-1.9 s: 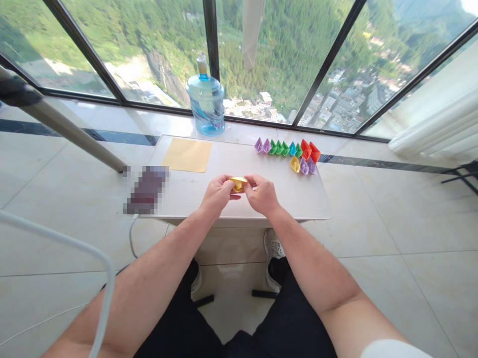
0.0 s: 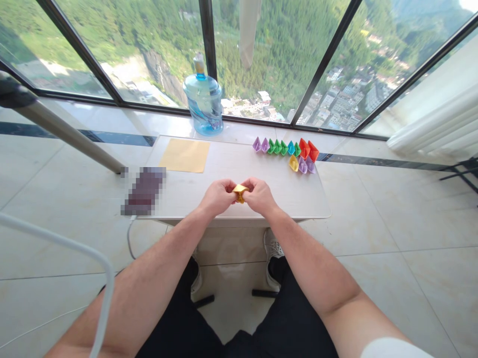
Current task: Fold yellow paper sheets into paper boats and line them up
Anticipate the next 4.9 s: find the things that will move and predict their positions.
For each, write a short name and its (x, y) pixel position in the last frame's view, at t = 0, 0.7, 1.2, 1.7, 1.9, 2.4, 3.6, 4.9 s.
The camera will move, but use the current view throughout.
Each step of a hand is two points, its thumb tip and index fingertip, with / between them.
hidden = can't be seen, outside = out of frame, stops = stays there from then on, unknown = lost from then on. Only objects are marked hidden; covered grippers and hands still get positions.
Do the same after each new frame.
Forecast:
small yellow paper boat: (240, 192) (238, 196) (238, 193) (236, 192) (234, 186) (245, 175) (243, 178) (248, 178)
left hand: (241, 195)/(240, 194) (237, 194)/(238, 198) (235, 190)/(236, 194) (239, 186)/(233, 187) (234, 181)/(231, 182) (238, 185)/(242, 170) (239, 173)/(243, 175) (245, 180)/(243, 168)
right hand: (244, 194)/(240, 190) (242, 192)/(241, 196) (242, 190)/(241, 194) (240, 189)/(240, 193) (241, 184)/(244, 185) (244, 178)/(243, 181) (237, 180)/(238, 184) (239, 182)/(240, 179)

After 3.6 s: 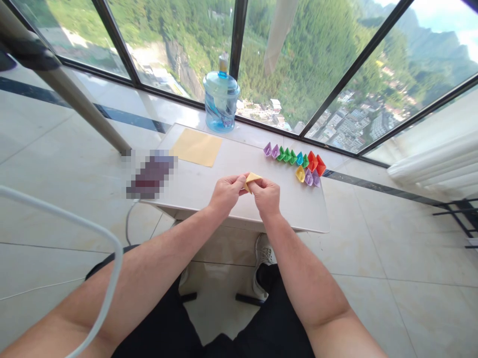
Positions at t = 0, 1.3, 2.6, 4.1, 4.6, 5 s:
left hand: (251, 174)/(253, 176) (257, 181)/(256, 170) (250, 177)/(256, 176) (255, 179)/(252, 176) (256, 188)/(251, 180) (253, 186)/(251, 184)
right hand: (247, 180)/(246, 184) (249, 182)/(250, 180) (247, 185)/(249, 187) (256, 178)/(259, 171) (251, 185)/(251, 179) (250, 184)/(249, 184)

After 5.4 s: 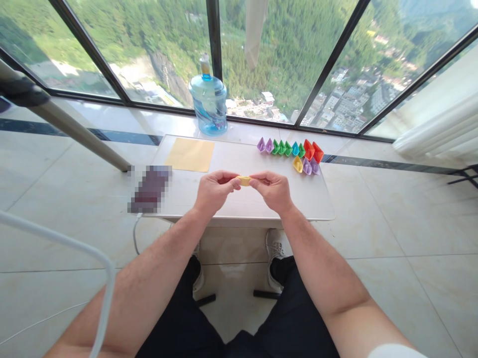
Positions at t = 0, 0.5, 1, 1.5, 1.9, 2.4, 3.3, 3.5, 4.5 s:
right hand: (248, 181)/(248, 178) (245, 183)/(246, 179) (244, 183)/(246, 182) (243, 184)/(243, 183) (239, 181)/(241, 181) (244, 183)/(243, 176) (241, 182)/(243, 182) (244, 182)/(244, 183) (247, 186)/(245, 190)

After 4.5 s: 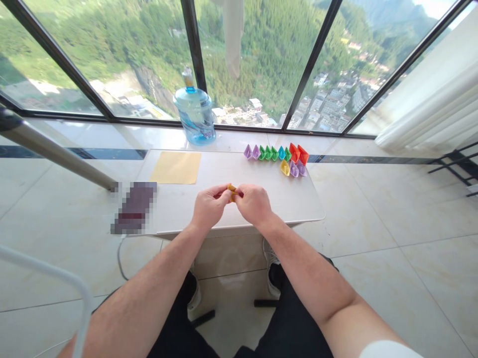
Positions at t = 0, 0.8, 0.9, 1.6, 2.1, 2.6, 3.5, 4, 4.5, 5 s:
small yellow paper boat: (232, 191) (228, 189) (224, 187) (239, 175) (277, 166) stops
left hand: (233, 190)/(233, 184) (230, 186)/(232, 185) (222, 183)/(224, 182) (224, 182)/(223, 180) (233, 191)/(232, 189) (234, 192)/(232, 190) (234, 192)/(233, 190) (194, 189)/(197, 182) (188, 194)/(194, 192) (194, 195)/(194, 193)
right hand: (236, 194)/(235, 199) (233, 191)/(233, 192) (232, 193)/(232, 189) (245, 186)/(242, 191) (279, 174)/(276, 177) (281, 174)/(278, 176) (278, 174)/(276, 176) (211, 184)/(206, 183) (192, 186)/(193, 179) (195, 174)/(196, 164)

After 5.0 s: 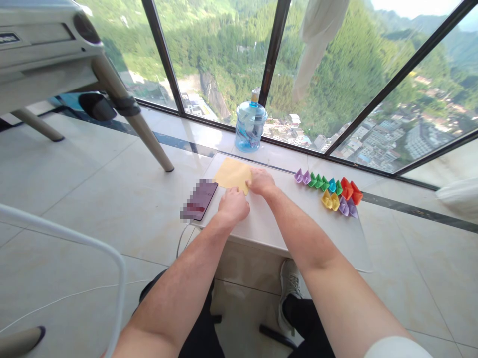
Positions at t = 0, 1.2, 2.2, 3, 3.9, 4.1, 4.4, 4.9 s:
yellow paper sheet: (235, 175) (233, 174) (278, 191) (294, 208) (295, 203) (296, 198) (301, 197) (293, 198)
left hand: (246, 202)/(244, 199) (249, 204)/(243, 198) (246, 184)/(244, 180) (280, 204)/(271, 201) (278, 205)/(268, 203) (274, 205)/(270, 198) (278, 190)/(270, 183) (274, 194)/(263, 187)
right hand: (247, 181)/(249, 173) (243, 175)/(244, 164) (293, 185)/(296, 184) (301, 212)/(299, 212) (302, 218)/(301, 206) (310, 207)/(307, 207) (312, 199)/(309, 205) (305, 203)/(303, 205)

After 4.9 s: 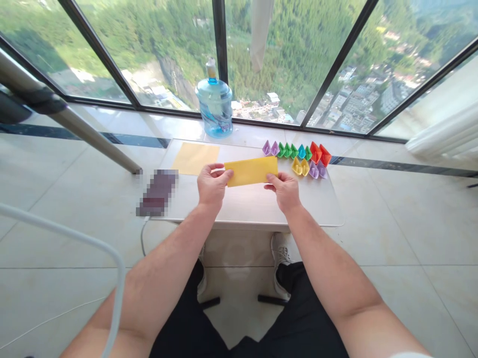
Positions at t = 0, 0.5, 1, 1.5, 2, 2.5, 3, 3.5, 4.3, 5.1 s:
yellow paper sheet: (251, 171) (252, 172) (252, 171) (251, 172) (261, 207) (256, 196) (246, 202) (245, 201) (254, 190) (255, 192)
left hand: (234, 171)/(224, 167) (234, 170)/(227, 171) (235, 169)/(227, 170) (233, 169)/(226, 169) (255, 188)/(250, 186) (248, 173)/(241, 177) (246, 175)/(242, 179) (253, 180)/(246, 186) (246, 182)/(240, 186) (231, 178)/(230, 181)
right hand: (267, 174)/(268, 178) (267, 174)/(269, 178) (268, 174)/(269, 178) (268, 173)/(269, 177) (251, 185)/(253, 188) (261, 171)/(263, 178) (252, 179)/(254, 179) (253, 177)/(255, 182) (269, 167)/(271, 174) (268, 173)/(269, 177)

